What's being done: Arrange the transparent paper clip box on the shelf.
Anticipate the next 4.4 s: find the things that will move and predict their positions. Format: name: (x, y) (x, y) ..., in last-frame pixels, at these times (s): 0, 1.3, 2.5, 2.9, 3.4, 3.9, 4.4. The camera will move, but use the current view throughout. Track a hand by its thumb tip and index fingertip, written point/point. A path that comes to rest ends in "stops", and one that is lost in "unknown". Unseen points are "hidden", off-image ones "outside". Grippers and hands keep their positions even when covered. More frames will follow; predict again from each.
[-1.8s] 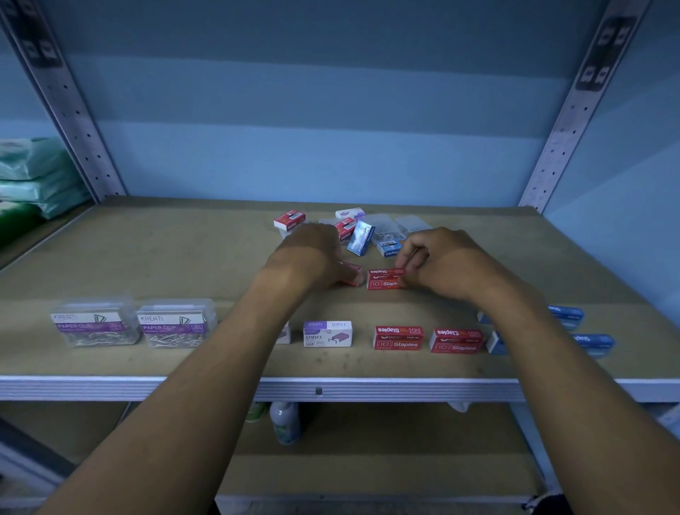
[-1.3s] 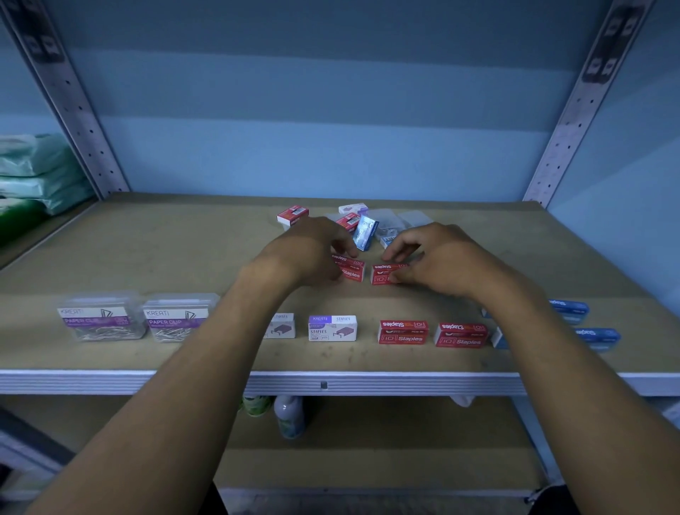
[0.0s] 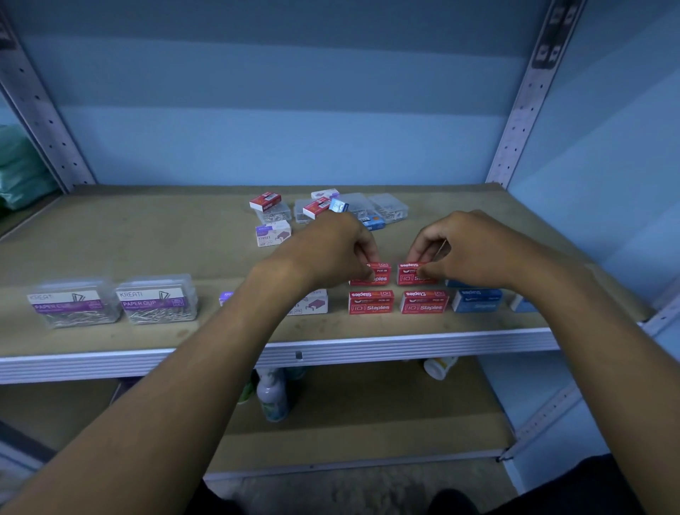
blue staples box: (339, 206) (334, 215) (325, 231) (335, 238) (319, 246) (325, 246) (326, 248)
blue staples box: (373, 224) (373, 224) (366, 233) (369, 234) (380, 250) (378, 248) (379, 231)
left hand: (369, 270)/(376, 262) (333, 234)/(337, 205) (333, 220)/(326, 208) (335, 228)/(325, 220) (314, 250)/(318, 237) (326, 248)/(333, 236) (328, 248)/(335, 236)
right hand: (418, 272)/(410, 266) (377, 241)/(364, 218) (376, 238)/(354, 229) (377, 229)/(365, 232) (385, 236)/(369, 238) (379, 249)/(368, 240) (380, 246)/(372, 220)

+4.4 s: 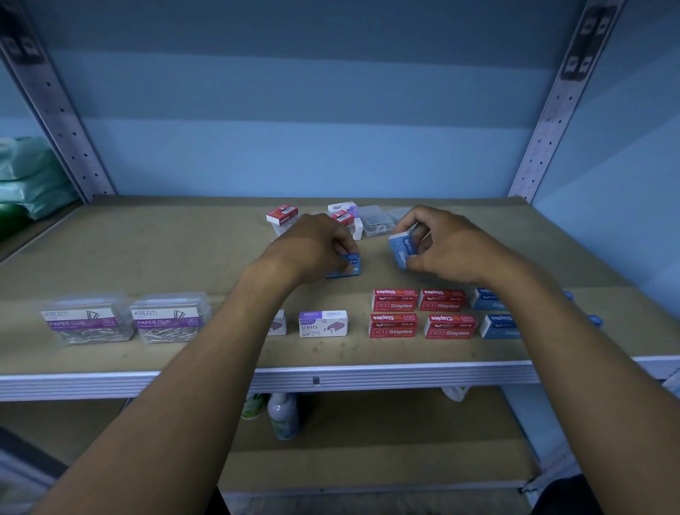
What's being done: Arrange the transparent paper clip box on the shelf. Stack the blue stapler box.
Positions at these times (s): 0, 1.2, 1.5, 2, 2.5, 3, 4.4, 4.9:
blue staples box: (345, 265) (377, 268) (422, 265) (484, 270) (501, 274) (501, 276) (482, 274) (482, 274)
blue staples box: (403, 250) (409, 268) (455, 267) (523, 274) (530, 276) stops
left hand: (347, 265)/(355, 253) (381, 265)/(387, 254) (420, 263)/(426, 254) (477, 266)/(483, 257) (491, 269)/(498, 261) (495, 272)/(495, 261) (303, 251)/(301, 233) (284, 247)/(293, 238)
right hand: (402, 264)/(394, 237) (413, 265)/(401, 257) (462, 264)/(448, 256) (531, 271)/(517, 260) (538, 273)/(525, 264) (533, 274)/(520, 266) (351, 242)/(345, 205) (354, 241)/(344, 198)

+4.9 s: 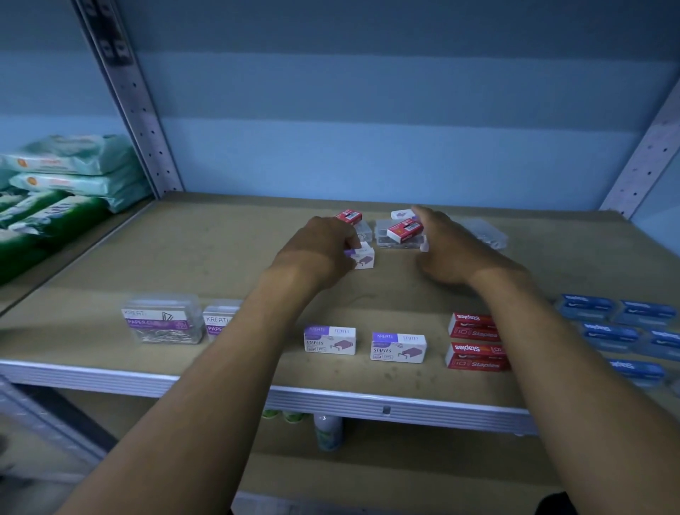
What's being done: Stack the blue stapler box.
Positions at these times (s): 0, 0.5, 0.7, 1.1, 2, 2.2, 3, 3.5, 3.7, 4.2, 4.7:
white and purple staples box: (360, 258) (369, 262) (377, 267) (389, 275) (383, 274) (363, 280) (339, 305) (338, 309) (340, 303) stops
white and purple staples box: (424, 243) (435, 256) (440, 261) (447, 278) (434, 278) (420, 282) (398, 310) stops
red staples box: (405, 228) (405, 228) (405, 228) (405, 228) (405, 228) (405, 228) (405, 228) (405, 228) (405, 228) (405, 246) (404, 247)
left hand: (350, 256)/(359, 247) (356, 251)/(369, 251) (365, 255)/(377, 252) (377, 264)/(388, 260) (383, 268)/(388, 257) (361, 272)/(367, 263) (340, 298)/(349, 289) (347, 293)/(350, 286) (342, 268)/(348, 270) (363, 214)/(356, 194) (364, 223)/(357, 203)
right hand: (423, 254)/(413, 205) (433, 249)/(428, 197) (444, 256)/(434, 203) (455, 275)/(432, 240) (440, 274)/(426, 264) (425, 278)/(414, 269) (401, 309)/(385, 301) (395, 295)/(390, 294) (411, 276)/(398, 283) (406, 250)/(399, 224) (405, 250)/(394, 220)

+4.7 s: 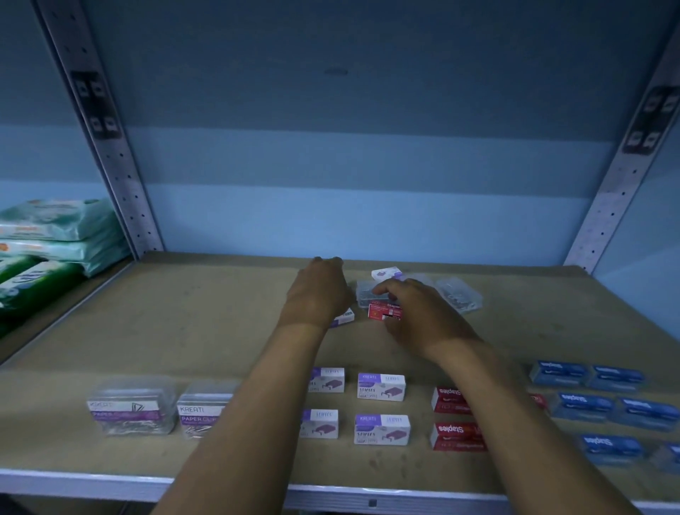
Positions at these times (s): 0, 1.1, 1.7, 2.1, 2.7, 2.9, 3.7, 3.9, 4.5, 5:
red staples box: hidden (360, 308) (356, 337) (346, 337) (353, 337) (371, 339) (443, 364) (445, 369) stops
red staples box: (385, 311) (398, 336) (401, 347) (402, 345) (408, 346) (424, 349) (498, 367) (497, 373) stops
left hand: (345, 287)/(338, 266) (354, 318)/(365, 306) (350, 332)/(372, 329) (348, 321)/(361, 312) (351, 318)/(369, 319) (369, 321)/(386, 322) (444, 352)/(461, 349) (446, 356)/(464, 356) (449, 343)/(447, 351) (412, 326)/(410, 332)
right hand: (385, 316)/(373, 285) (414, 334)/(391, 329) (416, 348)/(403, 339) (406, 358)/(397, 334) (413, 345)/(400, 337) (429, 347)/(417, 340) (501, 370)/(496, 358) (505, 367)/(493, 364) (490, 348)/(477, 350) (470, 338)/(457, 338)

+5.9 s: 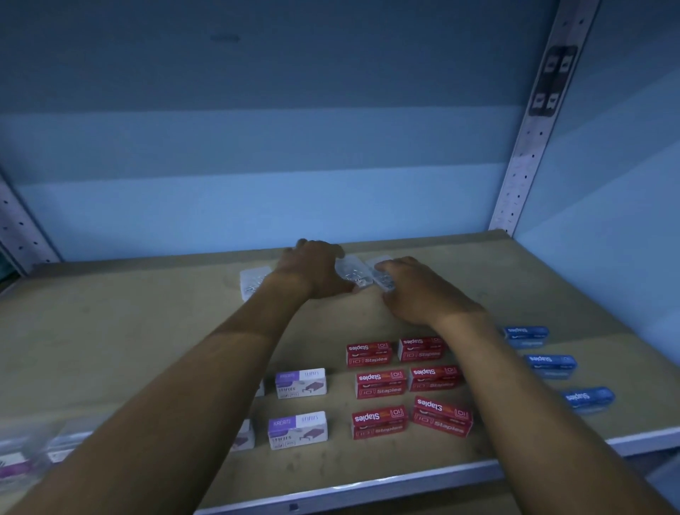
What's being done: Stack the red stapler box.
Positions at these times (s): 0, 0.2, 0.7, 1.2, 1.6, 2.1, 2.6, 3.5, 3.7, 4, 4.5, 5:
transparent paper clip box: (354, 271) (357, 271) (342, 275) (334, 316) (335, 326) (331, 320) (288, 315) outside outside (0, 420) outside outside
transparent paper clip box: (381, 274) (383, 275) (381, 272) (395, 303) (399, 309) (398, 308) (373, 304) (139, 357) (132, 369) (137, 379) (149, 380) (149, 380)
left hand: (357, 285)/(341, 253) (363, 283)/(342, 253) (361, 282)/(336, 261) (356, 287)/(313, 297) (364, 298)/(315, 302) (351, 318)/(344, 293) (294, 305)/(305, 282) (35, 388)/(59, 345) (33, 395)/(59, 355) (45, 397)/(69, 362) (79, 361)/(90, 332) (213, 301)/(213, 276)
right hand: (388, 289)/(377, 260) (392, 291)/(380, 269) (398, 275)/(396, 282) (413, 297)/(400, 294) (421, 291)/(403, 293) (398, 308)/(397, 288) (378, 296)/(373, 285) (136, 345)/(129, 331) (132, 357)/(120, 349) (134, 372)/(122, 361) (191, 310)/(172, 314) (312, 287)/(292, 269)

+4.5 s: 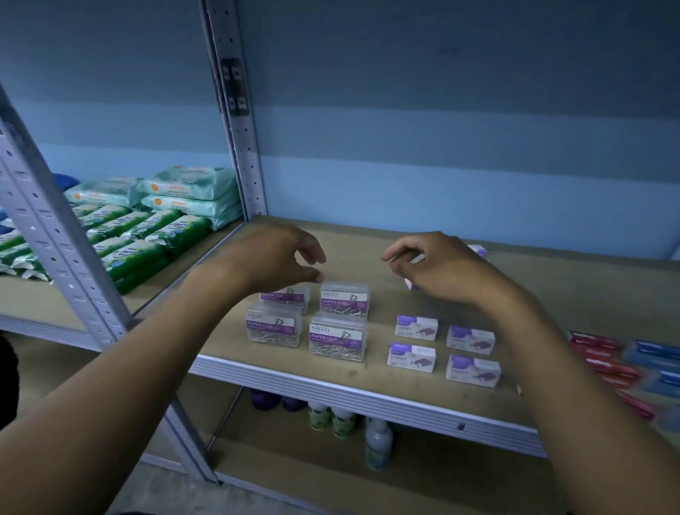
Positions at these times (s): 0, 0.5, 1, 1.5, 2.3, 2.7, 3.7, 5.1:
transparent paper clip box: (421, 254) (421, 254) (420, 257) (425, 250) (426, 285) (424, 294) (425, 289) (327, 252)
transparent paper clip box: (464, 267) (464, 267) (457, 267) (462, 272) (491, 298) (492, 297) (498, 286) (395, 274)
left hand: (323, 275)/(325, 259) (401, 260)/(398, 242) (422, 264)/(416, 237) (431, 263)/(415, 238) (458, 269)/(417, 272) (463, 281)/(418, 276) (435, 292)/(436, 274) (328, 245)/(334, 229)
right hand: (397, 259)/(381, 260) (481, 268)/(463, 249) (464, 277)/(447, 254) (465, 281)/(455, 257) (495, 282)/(486, 288) (499, 277)/(491, 280) (501, 289)/(492, 266) (397, 269)/(390, 254)

